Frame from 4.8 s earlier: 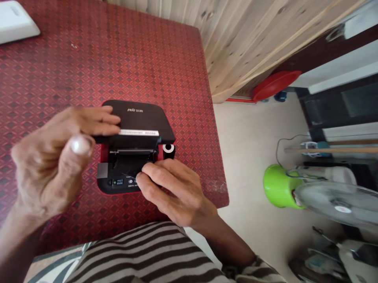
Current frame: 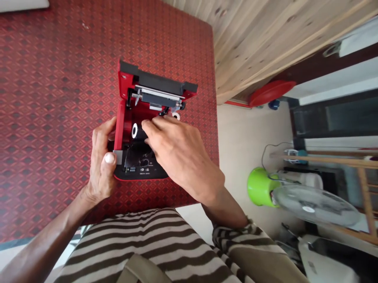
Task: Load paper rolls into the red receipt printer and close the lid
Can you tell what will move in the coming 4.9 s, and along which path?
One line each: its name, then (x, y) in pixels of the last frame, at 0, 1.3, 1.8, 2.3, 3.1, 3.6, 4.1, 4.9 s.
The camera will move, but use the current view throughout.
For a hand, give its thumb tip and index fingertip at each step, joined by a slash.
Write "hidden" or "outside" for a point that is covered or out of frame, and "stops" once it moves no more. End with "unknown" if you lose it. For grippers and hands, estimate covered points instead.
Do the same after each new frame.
red and black receipt printer: (145, 132) (157, 137) (149, 138) (152, 139) (149, 137) (148, 130) (147, 130) (145, 130)
black paper roll with white end: (141, 131) (155, 143) (155, 143) (155, 143) (155, 143) (155, 143) (167, 147) (174, 149)
left hand: (109, 159)/(118, 120) (132, 149)/(155, 113) (140, 190)/(148, 147) (122, 164)/(120, 127) (127, 154)/(124, 121) (125, 152)/(118, 120) (117, 148)/(114, 123) (117, 148)/(116, 121)
right hand: (150, 133)/(144, 135) (158, 165)/(152, 165) (156, 169)/(152, 171) (158, 173)/(162, 165) (185, 153)/(186, 152) (176, 140)/(168, 138) unknown

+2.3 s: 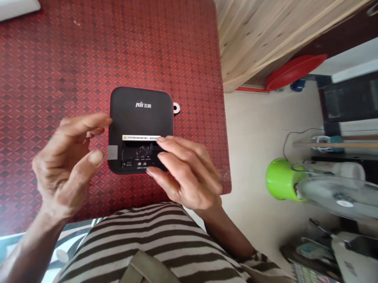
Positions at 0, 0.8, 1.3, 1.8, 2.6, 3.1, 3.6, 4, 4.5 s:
red and black receipt printer: (141, 130) (143, 130) (142, 123) (141, 123) (139, 124) (140, 124) (140, 123) (140, 121) (137, 123)
black paper roll with white end: (137, 133) (137, 133) (137, 133) (159, 138) (176, 142) stops
black paper roll with white end: (176, 108) (176, 108) (176, 108) (176, 108) (176, 108) (176, 108) (213, 110) (161, 131) (133, 126)
left hand: (110, 158)/(105, 120) (121, 149)/(115, 115) (119, 147)/(109, 115) (111, 143)/(108, 118) (111, 143)/(109, 117) (112, 143)/(109, 117) (112, 143)/(110, 117) (110, 142)/(108, 119) (109, 144)/(110, 121)
right hand: (153, 166)/(155, 158) (181, 145)/(181, 142) (168, 130)/(159, 128) unknown

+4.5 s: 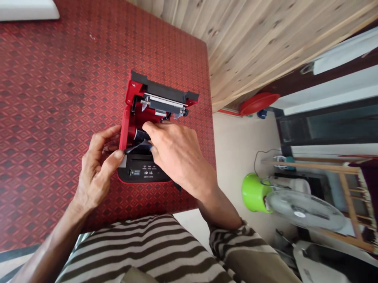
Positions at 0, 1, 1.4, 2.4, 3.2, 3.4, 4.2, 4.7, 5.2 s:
red and black receipt printer: (149, 134) (152, 133) (154, 134) (147, 141) (143, 142) (144, 139) (148, 131) (143, 132) (141, 133)
black paper roll with white end: (142, 135) (149, 136) (149, 136) hidden hidden hidden (142, 135) (233, 120) (176, 132)
right hand: (156, 137)/(143, 135) (157, 163)/(149, 165) (169, 167)/(159, 170) (172, 175)/(168, 170) (188, 160)/(187, 156) (189, 159)/(188, 156) (140, 135)/(138, 134) (220, 123)/(227, 118) (172, 135)/(172, 129)

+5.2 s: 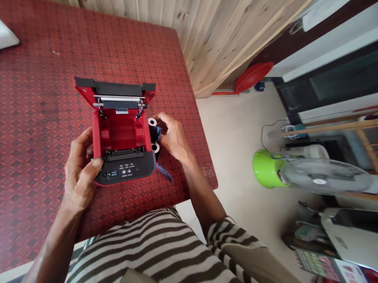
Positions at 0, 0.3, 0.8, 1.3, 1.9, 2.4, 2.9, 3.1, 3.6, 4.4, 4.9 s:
red and black receipt printer: (121, 135) (121, 137) (120, 134) (121, 135) (121, 134) (121, 132) (118, 133) (119, 132) (120, 133) (122, 142) (123, 143)
black paper roll with white end: (155, 150) (155, 150) (155, 150) (155, 150) (160, 145) (130, 142) (117, 136) (116, 136) (116, 145) (116, 145) hidden
black paper roll with white end: (153, 127) (152, 127) (177, 102) (155, 123) stops
left hand: (103, 158)/(94, 128) (100, 158)/(92, 128) (102, 159)/(93, 128) (102, 159)/(94, 127) (102, 159)/(93, 128) (100, 162)/(93, 131) (99, 160)/(94, 131) (100, 160)/(92, 132) (99, 159)/(93, 132) (99, 122)/(92, 107) (108, 140)/(98, 115)
right hand: (151, 131)/(149, 125) (152, 128)/(151, 125) (164, 107)/(170, 108) (150, 127)/(155, 123) (157, 152)/(155, 146) (129, 157)/(128, 135) (126, 142)/(118, 142) (125, 138)/(120, 142) (119, 150)/(110, 145) (131, 165)/(128, 168) (131, 164)/(129, 166)

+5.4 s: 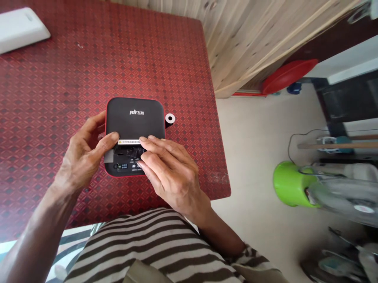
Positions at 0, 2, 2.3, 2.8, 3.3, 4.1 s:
red and black receipt printer: (135, 137) (132, 127) (134, 128) (135, 128) (135, 128) (130, 129)
black paper roll with white end: hidden (128, 128) (197, 137) (172, 137) (169, 135) (169, 135)
black paper roll with white end: (169, 120) (169, 120) (169, 120) (169, 120) (170, 118) (127, 134)
left hand: (119, 134)/(114, 112) (113, 143)/(110, 115) (114, 142)/(110, 114) unknown
right hand: (144, 163)/(138, 162) (136, 133)/(134, 129) (183, 152)/(190, 134) (167, 146)/(164, 135) (165, 123)/(166, 115) (137, 137)/(131, 138)

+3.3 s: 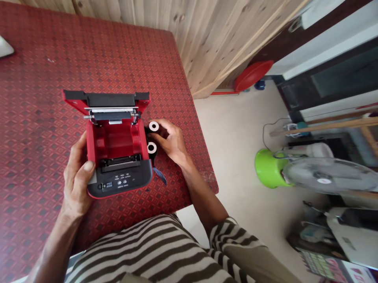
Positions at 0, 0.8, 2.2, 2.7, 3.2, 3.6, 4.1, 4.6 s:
black paper roll with white end: (152, 128) (107, 152) (114, 148) stops
right hand: (148, 133)/(149, 125) (120, 153)/(114, 155) (117, 176)/(116, 172) (121, 177)/(117, 180) (126, 180)/(121, 181) (129, 175)/(122, 177) (161, 163)/(155, 160) (160, 159)/(155, 158)

